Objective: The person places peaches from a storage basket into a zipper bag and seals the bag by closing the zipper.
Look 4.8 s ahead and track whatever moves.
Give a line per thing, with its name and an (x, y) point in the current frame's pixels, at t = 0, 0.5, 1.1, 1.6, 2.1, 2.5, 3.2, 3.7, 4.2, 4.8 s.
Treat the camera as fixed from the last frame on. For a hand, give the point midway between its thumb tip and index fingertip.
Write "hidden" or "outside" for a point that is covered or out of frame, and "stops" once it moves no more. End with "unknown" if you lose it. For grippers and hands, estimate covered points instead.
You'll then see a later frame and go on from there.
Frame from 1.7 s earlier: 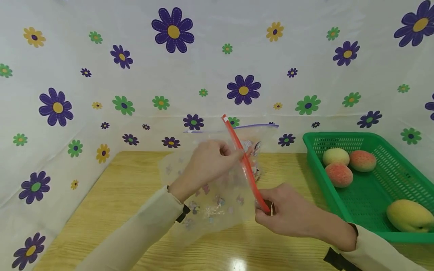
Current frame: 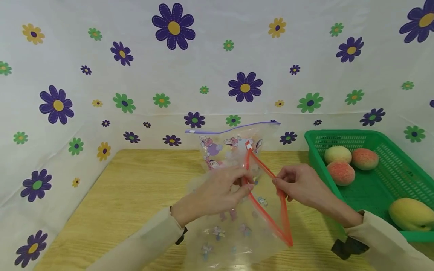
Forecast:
clear bag with red zipper: (234, 218) (239, 214) (272, 206) (307, 195) (319, 191) (330, 190) (334, 184) (298, 188) (296, 188) (272, 186)
filled bag with purple zipper: (229, 151) (229, 151) (229, 151) (229, 151) (229, 151) (229, 151) (229, 151) (229, 151) (229, 151) (217, 152)
left hand: (244, 183) (240, 179) (264, 174) (292, 165) (301, 160) (312, 160) (312, 152) (279, 160) (274, 165) (244, 166)
right hand: (264, 181) (274, 183) (305, 173) (340, 156) (360, 150) (371, 150) (367, 149) (320, 165) unknown

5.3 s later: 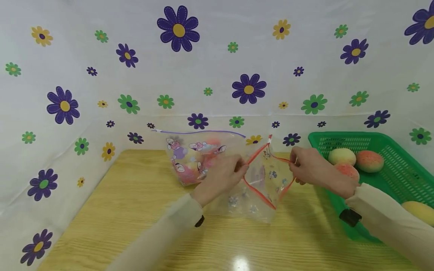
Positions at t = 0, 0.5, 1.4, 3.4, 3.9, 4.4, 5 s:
clear bag with red zipper: (254, 187) (272, 194) (270, 190) (268, 180) (267, 180) stops
large yellow peach: (420, 214) (420, 214) (420, 214) hidden (385, 184) (348, 161) (300, 160)
left hand: (239, 167) (250, 165) (256, 167) (257, 152) (259, 154) (255, 154) (261, 155)
right hand: (280, 165) (302, 163) (289, 170) unknown

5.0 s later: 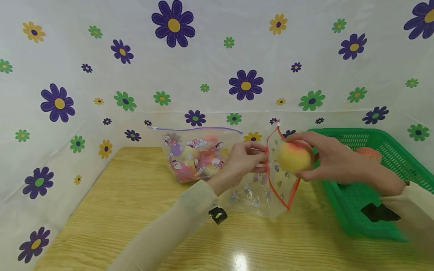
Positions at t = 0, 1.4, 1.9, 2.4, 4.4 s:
clear bag with red zipper: (263, 181) (263, 187) (266, 188) (270, 187) (270, 189)
large yellow peach: (296, 157) (281, 178) (271, 187) stops
red peach: (343, 170) (343, 170) (343, 170) (343, 170) (355, 188)
left hand: (258, 152) (250, 155) (246, 159) (252, 157) (251, 162)
right hand: (280, 157) (268, 175) (272, 174) (310, 156) (330, 182)

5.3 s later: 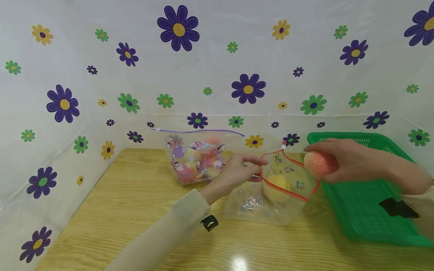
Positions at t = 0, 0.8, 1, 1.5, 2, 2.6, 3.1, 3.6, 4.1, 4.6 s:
red peach: (320, 163) (288, 185) (286, 192) (282, 202) stops
pale yellow peach with red blush: (340, 159) (340, 159) (340, 159) (340, 159) (340, 159) (340, 159) (340, 159) (339, 159) (339, 160) (343, 170)
right hand: (298, 164) (273, 183) (270, 190) (271, 199) (270, 188) (299, 163) (314, 152) (321, 152) (319, 158) (320, 168)

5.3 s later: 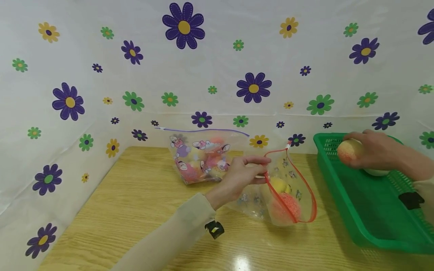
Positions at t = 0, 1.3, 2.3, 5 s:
clear bag with red zipper: (275, 191) (273, 192) (262, 183) (263, 181)
pale yellow peach with red blush: (351, 153) (290, 173) (268, 161) (268, 161)
left hand: (258, 163) (259, 158) (251, 145) (245, 146)
right hand: (329, 152) (274, 175) (277, 158) unknown

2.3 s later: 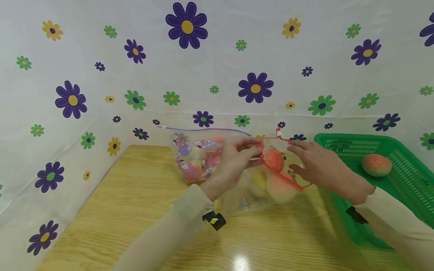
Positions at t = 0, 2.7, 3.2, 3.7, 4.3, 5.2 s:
red peach: (376, 165) hidden hidden hidden (343, 156) (281, 165)

